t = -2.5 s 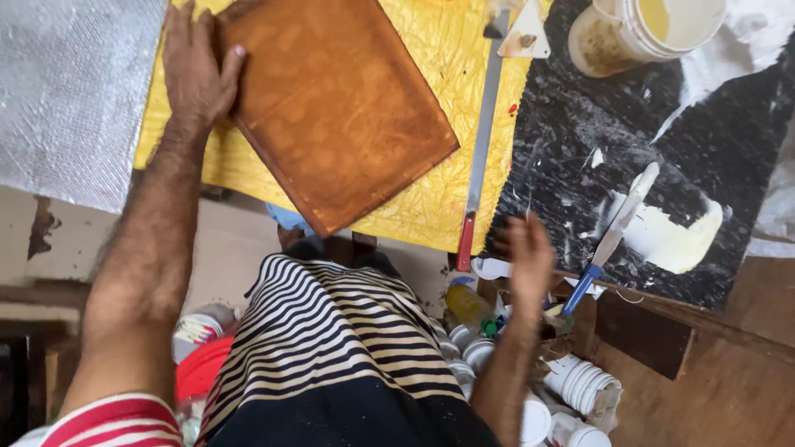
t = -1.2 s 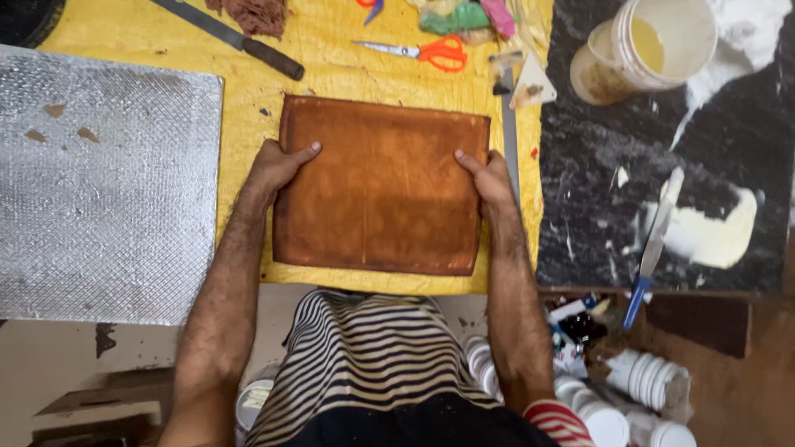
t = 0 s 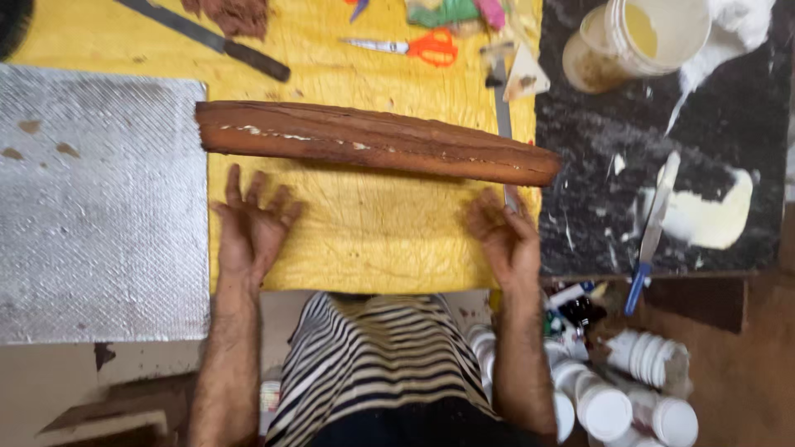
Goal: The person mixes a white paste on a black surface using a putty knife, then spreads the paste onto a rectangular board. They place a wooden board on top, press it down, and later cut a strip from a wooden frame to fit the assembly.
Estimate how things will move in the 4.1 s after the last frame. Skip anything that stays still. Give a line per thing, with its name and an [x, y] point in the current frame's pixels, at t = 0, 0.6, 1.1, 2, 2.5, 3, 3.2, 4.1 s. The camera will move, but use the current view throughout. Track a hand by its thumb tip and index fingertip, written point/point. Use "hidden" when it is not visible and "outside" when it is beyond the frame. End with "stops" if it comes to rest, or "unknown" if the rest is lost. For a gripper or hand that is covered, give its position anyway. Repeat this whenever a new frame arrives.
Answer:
large brown rectangular cake slab: [376, 143] [377, 156] [373, 161] [336, 168] [342, 183] stops
blue-handled palette knife: [652, 233] [652, 233] [652, 233] [652, 233] [652, 233] [713, 211] [724, 201] [648, 290]
left hand: [224, 195]/[233, 151] [237, 170]/[270, 152] [362, 255]/[338, 188] [271, 230]/[232, 197] [362, 258]/[323, 208] [474, 190]/[455, 144] [467, 179]/[451, 136] [479, 188]/[457, 159]
right hand: [500, 199]/[502, 170] [522, 173]/[494, 160] [440, 245]/[454, 188] [382, 125]/[407, 79] [419, 294]/[423, 265] [659, 258]/[695, 231] [672, 255]/[690, 222] [610, 316]/[596, 303]

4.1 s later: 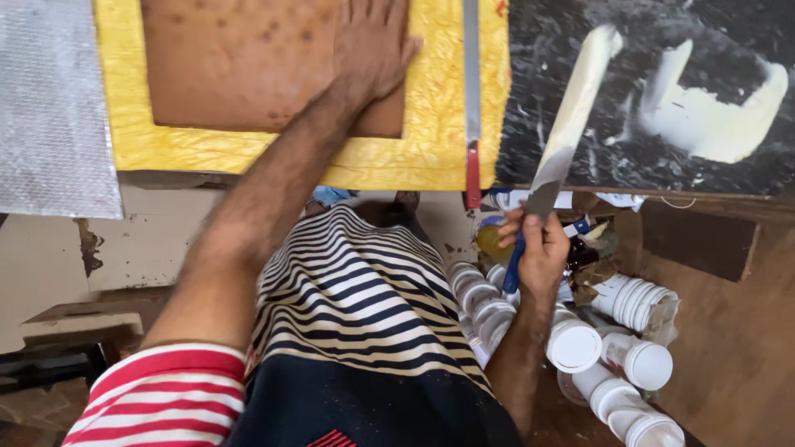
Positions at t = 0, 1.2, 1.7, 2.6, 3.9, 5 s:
blue-handled palette knife: [558, 155] [417, 49] [413, 93] [277, 94] [230, 65] outside
left hand: [417, 37]/outside [257, 15]/outside [269, 19]/outside [101, 40]/outside outside outside
right hand: [531, 214]/[522, 202] [402, 109]/[407, 71] [442, 144]/[432, 113] [281, 158]/[292, 133] [237, 122]/[247, 91] [285, 19]/outside

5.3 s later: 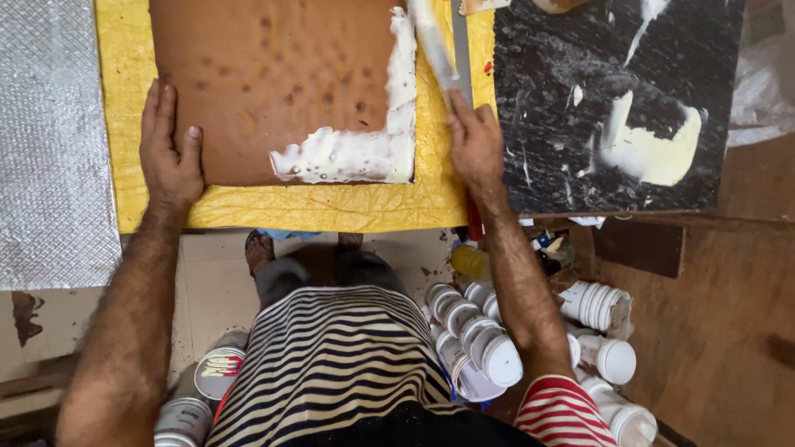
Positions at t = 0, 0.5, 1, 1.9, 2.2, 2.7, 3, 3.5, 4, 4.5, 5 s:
blue-handled palette knife: [441, 62] [470, 55] [443, 222] [437, 180] [325, 183] [372, 139] [514, 133] [479, 215] [620, 203] hidden hidden
left hand: [193, 124]/[167, 82] [197, 119]/[176, 78] [208, 114]/[187, 72] [207, 103]/[182, 63] [205, 101]/[180, 62] [181, 97]/[171, 64] [183, 98]/[174, 65] [216, 91]/[208, 62] [259, 111]/[239, 92] [409, 167]/[378, 108] [142, 320]/[136, 322]
right hand: [449, 115]/[452, 89] [471, 103]/[474, 80] [467, 260]/[459, 235] [435, 222]/[438, 194] [349, 234]/[342, 212] [429, 129]/[405, 121] [559, 160]/[544, 130] [481, 260]/[488, 237] [590, 226]/[608, 212] [520, 216]/[556, 184] [201, 236]/[181, 209]

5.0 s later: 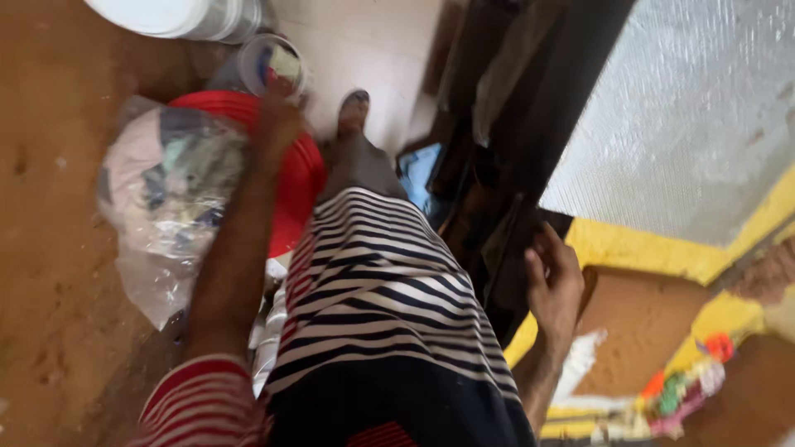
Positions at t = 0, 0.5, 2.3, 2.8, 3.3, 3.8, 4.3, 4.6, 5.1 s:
black baking tray: hidden hidden [399, 208] [399, 246] [329, 162] [295, 58] outside outside outside
narrow brown cake strip: hidden hidden hidden hidden [292, 142] [239, 116] [459, 33] [532, 49] [553, 11]
brown newspaper lining sheet: hidden hidden hidden hidden [295, 148] [241, 119] [469, 41] [548, 61] [571, 24]
wide paper-covered cake piece: hidden hidden hidden hidden [347, 160] [295, 75] outside outside outside
left hand: [296, 78]/[280, 62] [244, 116]/[243, 119] [360, 192]/[351, 195] [359, 228]/[355, 225] [270, 155]/[261, 149] [216, 142]/[207, 133] [407, 53]/[406, 60] [453, 65]/[422, 7] [463, 0]/outside
right hand: [532, 253]/[549, 225] [428, 162]/[435, 144] unknown

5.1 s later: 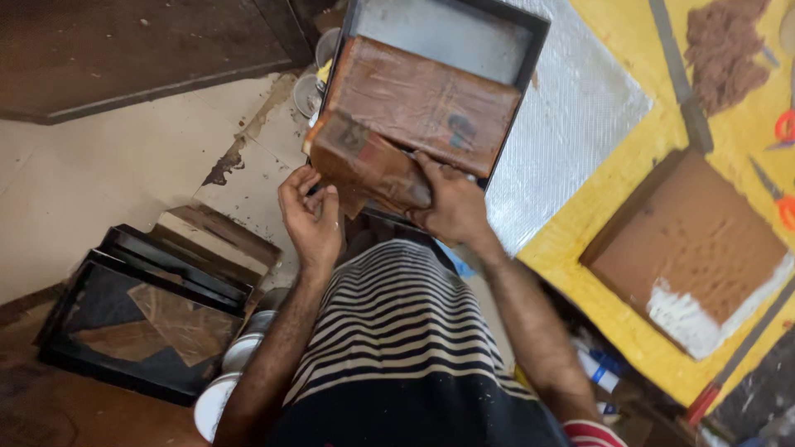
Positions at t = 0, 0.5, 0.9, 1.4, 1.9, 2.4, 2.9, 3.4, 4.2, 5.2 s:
narrow brown cake strip: [370, 165] [520, 217] [656, 233] [677, 193] [679, 175] [677, 183] [682, 191] [713, 222] stops
brown newspaper lining sheet: [373, 168] [517, 239] [649, 255] [685, 223] [662, 180] [510, 99] [593, 114] [642, 173] stops
long knife with dark handle: [677, 68] [677, 68] [677, 68] [677, 68] [677, 68] [677, 68] [677, 68] [769, 75] [763, 88] [623, 239]
left hand: [330, 191]/[305, 172] [480, 251]/[475, 194] [638, 239]/[629, 202] [667, 171]/[658, 172] [642, 145]/[648, 151] [488, 38]/[476, 39] [558, 111]/[538, 72] [657, 166]/[646, 110] [661, 198]/[665, 142] [661, 206]/[667, 172]
right hand: [412, 217]/[424, 153] [523, 295]/[504, 243] [629, 280]/[622, 260] [649, 249]/[678, 231] [668, 213]/[653, 192] [633, 198]/[694, 193] [644, 221]/[673, 199] outside outside [628, 295]/[644, 294]

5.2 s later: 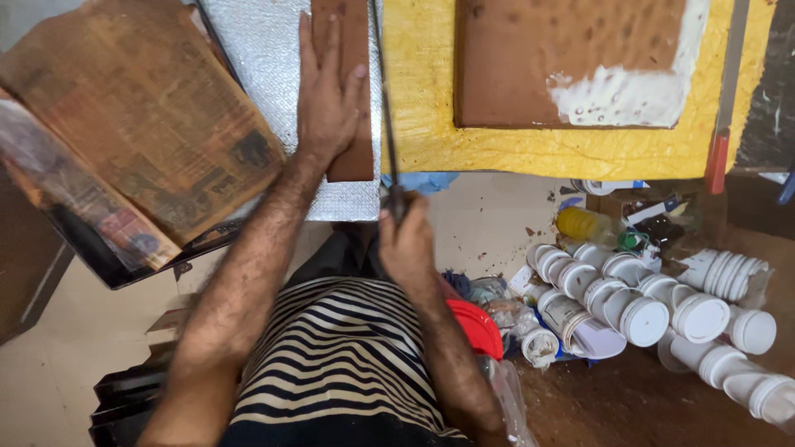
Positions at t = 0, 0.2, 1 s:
long knife with dark handle: [388, 118] [372, 115] [370, 123]
left hand: [362, 66]/[330, 18] [354, 66]/[325, 17] [350, 61]/[350, 29]
right hand: [380, 211]/[403, 194] [360, 218]/[385, 192] [366, 201]/[385, 182]

